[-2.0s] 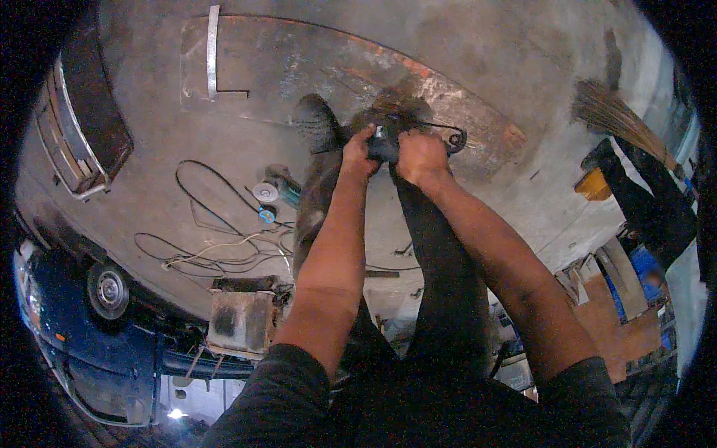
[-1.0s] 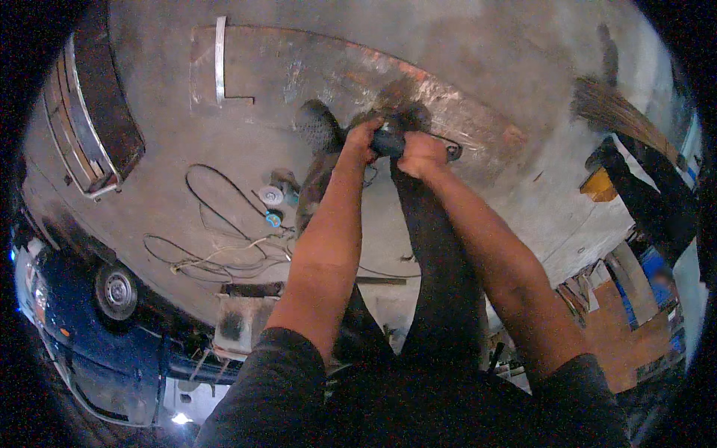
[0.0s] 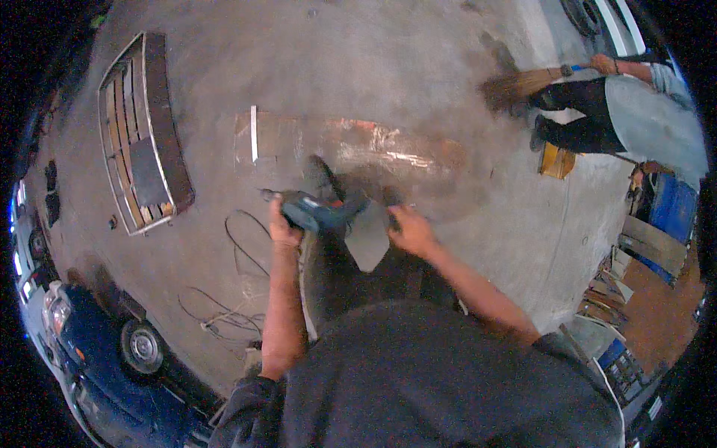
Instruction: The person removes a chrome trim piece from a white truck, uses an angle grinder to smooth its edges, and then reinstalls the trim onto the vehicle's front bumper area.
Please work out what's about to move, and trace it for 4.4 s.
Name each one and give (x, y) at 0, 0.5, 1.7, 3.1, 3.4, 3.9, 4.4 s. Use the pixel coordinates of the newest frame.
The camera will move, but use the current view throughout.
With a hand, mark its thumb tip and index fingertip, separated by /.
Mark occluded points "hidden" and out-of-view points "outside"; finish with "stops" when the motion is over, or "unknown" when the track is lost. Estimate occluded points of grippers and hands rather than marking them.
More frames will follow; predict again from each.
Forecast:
teal electric drill: (314, 213) (267, 289) (412, 314) (406, 275) stops
long shiny, rusty metal trim strip: (401, 157) (401, 157) (401, 157) (417, 221) (436, 255) (411, 298) outside
left hand: (277, 194)/(290, 192) (236, 317)/(239, 297) (417, 307)/(409, 309) (414, 284)/(412, 282) (433, 249)/(439, 244) (433, 331)/(423, 317) outside
right hand: (390, 234)/(390, 211) (494, 263)/(496, 260) (503, 242)/(503, 235) (431, 226)/(430, 223) (449, 261)/(446, 260) (494, 263)/(494, 261) (506, 225)/(504, 218)

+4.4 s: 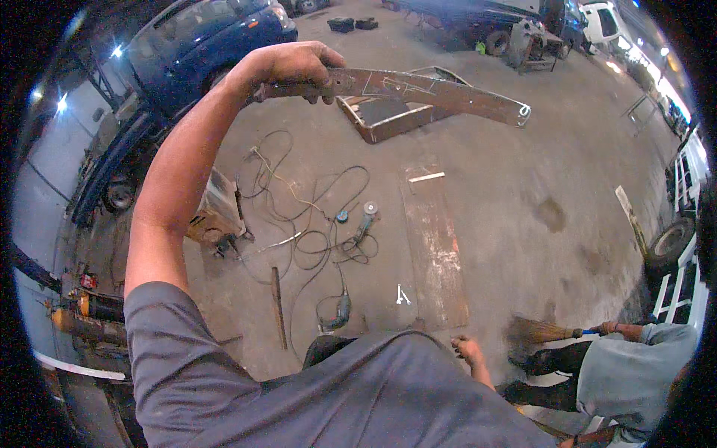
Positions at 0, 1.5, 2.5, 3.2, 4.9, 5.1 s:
long shiny, rusty metal trim strip: (403, 86) (431, 224) (375, 182) (411, 330) (376, 432) (408, 388)
left hand: (327, 89)/(339, 88) (386, 201)/(387, 201) (382, 223)/(371, 224) (427, 319)/(432, 318) (364, 425)/(373, 422) (367, 397)/(376, 396)
right hand: (452, 340)/(453, 342) (435, 238)/(436, 227) (504, 181)/(500, 179) (420, 159)/(418, 163) (229, 415)/(231, 413) (249, 428)/(248, 425)

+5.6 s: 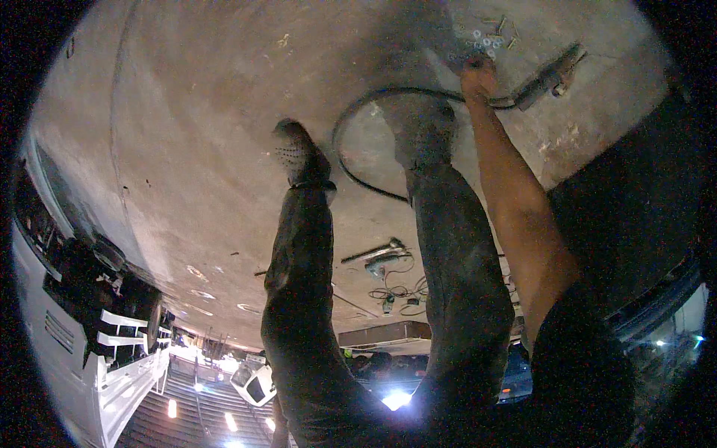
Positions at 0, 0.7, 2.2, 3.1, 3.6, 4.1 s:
long shiny, rusty metal trim strip: (274, 335) (294, 330) (207, 378) (181, 377) (190, 372) (190, 363)
left hand: (292, 383)/(282, 385) (321, 377)/(314, 375) (223, 390)/(234, 390) (190, 380)/(197, 378) (194, 380)/(200, 372) (191, 369)/(193, 364)
right hand: (453, 53)/(460, 56) (441, 35)/(445, 39) (94, 316)/(98, 310) (183, 380)/(184, 376) (191, 374)/(191, 372) (187, 361)/(188, 358)

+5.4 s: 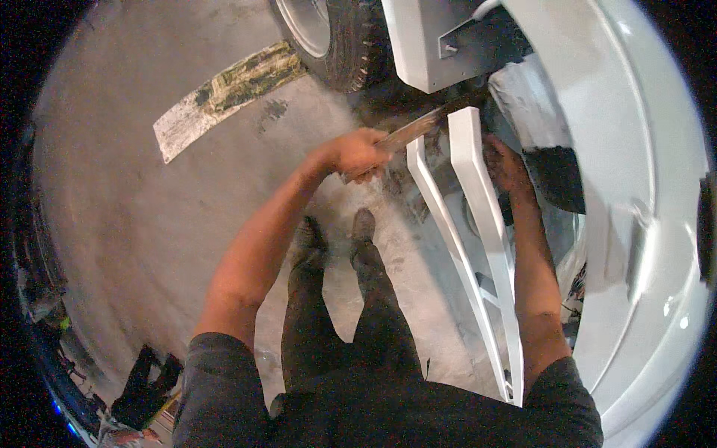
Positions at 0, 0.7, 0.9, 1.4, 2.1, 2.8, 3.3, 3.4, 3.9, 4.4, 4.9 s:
long shiny, rusty metal trim strip: (426, 121) (435, 96) (446, 85) (439, 71) (445, 91) (442, 88) (442, 89) (441, 90) (443, 83) (448, 84) (468, 91)
small metal bolt: hidden hidden hidden hidden (483, 109) (429, 97) (430, 99) (430, 98) (437, 95) (444, 93) (463, 98)
left hand: (392, 158)/(387, 158) (388, 129)/(398, 119) (413, 127)/(412, 112) (458, 87)/(448, 80) (453, 90)/(464, 94) (450, 98)/(461, 99) (452, 97)/(462, 96) (451, 97)/(460, 95) (456, 93)/(458, 87) (461, 86)/(468, 83) (478, 98)/(485, 96)
right hand: (491, 144)/(484, 146) (477, 93)/(476, 101) (480, 88)/(477, 96) (471, 74)/(467, 79) (482, 98)/(474, 89) (440, 100)/(438, 95) (440, 100)/(440, 98) (440, 99)/(440, 97) (437, 93)/(438, 89) (446, 90)/(449, 85) (461, 102)/(466, 96)

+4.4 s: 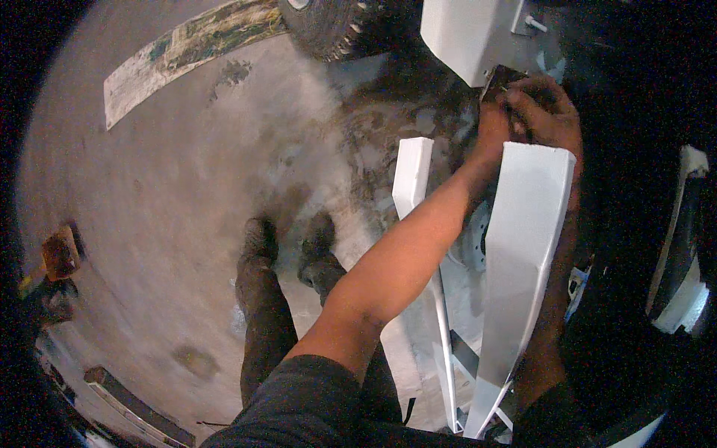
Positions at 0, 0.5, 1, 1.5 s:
long shiny, rusty metal trim strip: (506, 83) (535, 104) (524, 113) (529, 90)
small metal bolt: (504, 92) (533, 110) hidden hidden
left hand: (517, 92)/(525, 92) (540, 118)/(547, 119) (522, 115)/(512, 119) (545, 92)/(535, 92)
right hand: (510, 90)/(514, 84) (528, 116)/(538, 110) (534, 148)/(532, 138) (557, 103)/(559, 98)

